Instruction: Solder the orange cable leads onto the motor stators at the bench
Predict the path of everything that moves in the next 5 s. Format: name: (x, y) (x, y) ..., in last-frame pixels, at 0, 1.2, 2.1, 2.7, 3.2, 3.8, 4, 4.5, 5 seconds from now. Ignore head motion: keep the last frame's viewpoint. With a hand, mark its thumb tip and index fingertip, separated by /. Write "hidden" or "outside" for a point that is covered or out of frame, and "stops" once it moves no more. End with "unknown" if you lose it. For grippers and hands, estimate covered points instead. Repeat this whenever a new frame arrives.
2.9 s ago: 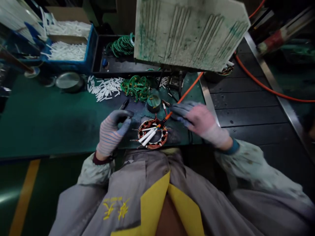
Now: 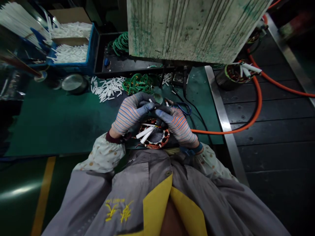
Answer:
motor stator with orange cable: (155, 134) (151, 127) (152, 126) (152, 127) (151, 127) (150, 127) (151, 127) (152, 125) (151, 123)
black soldering iron: (186, 79) hidden (170, 109) (178, 110) (168, 118) (168, 119) (169, 119) (175, 124) (169, 117)
left hand: (161, 103)/(153, 103) (154, 108)/(152, 110) (155, 109)/(153, 110) (158, 111)/(156, 111) (158, 110)/(153, 112) (157, 109)/(156, 109) (157, 110)/(155, 109) (155, 105)/(153, 103) (155, 106)/(154, 104)

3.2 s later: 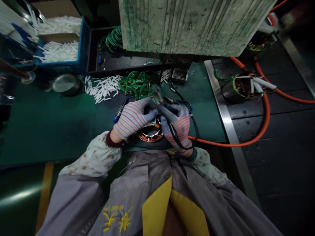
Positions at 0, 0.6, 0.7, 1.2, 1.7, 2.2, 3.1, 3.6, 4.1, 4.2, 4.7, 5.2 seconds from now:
black soldering iron: (168, 118) (170, 119) (171, 119) (177, 125) (170, 118) (184, 138) (185, 139) (178, 126) (182, 140) (184, 139) (185, 139) (188, 136)
left hand: (158, 110)/(153, 112) (157, 109)/(155, 109) (157, 110)/(154, 109) (154, 104)/(152, 102) (154, 105)/(153, 104) (153, 106)/(152, 106) (152, 106)/(150, 105) (152, 106)/(149, 106) (153, 103)/(151, 104) (153, 103)/(151, 104) (153, 104)/(150, 104) (151, 104)/(147, 103)
right hand: (160, 117)/(156, 107) (164, 114)/(158, 104) (164, 115)/(159, 106) (168, 113)/(163, 106) (161, 110)/(157, 104) (167, 130)/(163, 126) (171, 130)/(166, 125) (166, 116)/(162, 113) (166, 125)/(163, 120) (164, 131)/(164, 127) (170, 130)/(165, 126) (174, 127)/(168, 124)

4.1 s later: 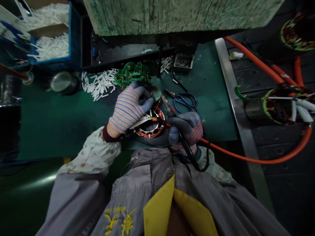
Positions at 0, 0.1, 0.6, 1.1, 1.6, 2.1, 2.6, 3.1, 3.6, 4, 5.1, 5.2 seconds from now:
black soldering iron: (183, 140) (186, 138) (186, 140) (188, 138) (178, 125) (171, 114) (187, 137) (187, 135) (170, 115) (185, 137) (169, 114) (172, 113)
right hand: (165, 123)/(162, 117) (163, 129)/(164, 124) (169, 130)/(164, 124) (173, 127)/(167, 122) unknown

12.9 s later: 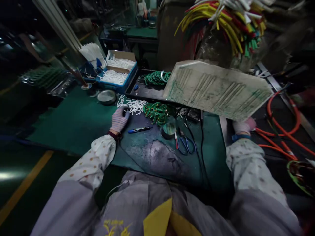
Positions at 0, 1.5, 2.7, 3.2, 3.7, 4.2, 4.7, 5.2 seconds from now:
motor stator with orange cable: hidden (237, 143) (165, 162) (164, 157) stops
left hand: (128, 112)/(129, 110) (164, 120)/(166, 115) (171, 157)/(171, 155) (170, 140)/(169, 139) (166, 127)/(163, 128) (171, 132)/(168, 129) (175, 135)/(168, 133) (172, 151)/(169, 148)
right hand: (236, 114)/(236, 116) (225, 156)/(229, 146) (196, 177)/(191, 163) (173, 154)/(169, 145) (169, 139)/(168, 142) (168, 140)/(166, 142) (170, 143)/(166, 145) (178, 139)/(176, 134)

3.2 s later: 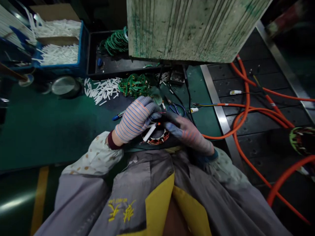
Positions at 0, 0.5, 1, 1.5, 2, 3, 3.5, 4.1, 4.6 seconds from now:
black soldering iron: hidden hidden hidden hidden hidden (185, 72) hidden hidden (168, 120)
blue-handled scissors: (175, 109) hidden hidden hidden hidden (171, 99) (174, 109) (174, 109) hidden
left hand: (158, 114)/(156, 113) (148, 100)/(146, 103) (155, 104)/(151, 103) (160, 106)/(153, 107) (162, 123)/(159, 122) (151, 99)/(152, 92) (163, 124)/(166, 124) (159, 114)/(153, 116) (154, 107)/(152, 108)
right hand: (164, 126)/(158, 119) (154, 113)/(156, 116) (154, 114)/(154, 117) (156, 116)/(155, 120) (166, 110)/(163, 106) (167, 103)/(168, 96) unknown

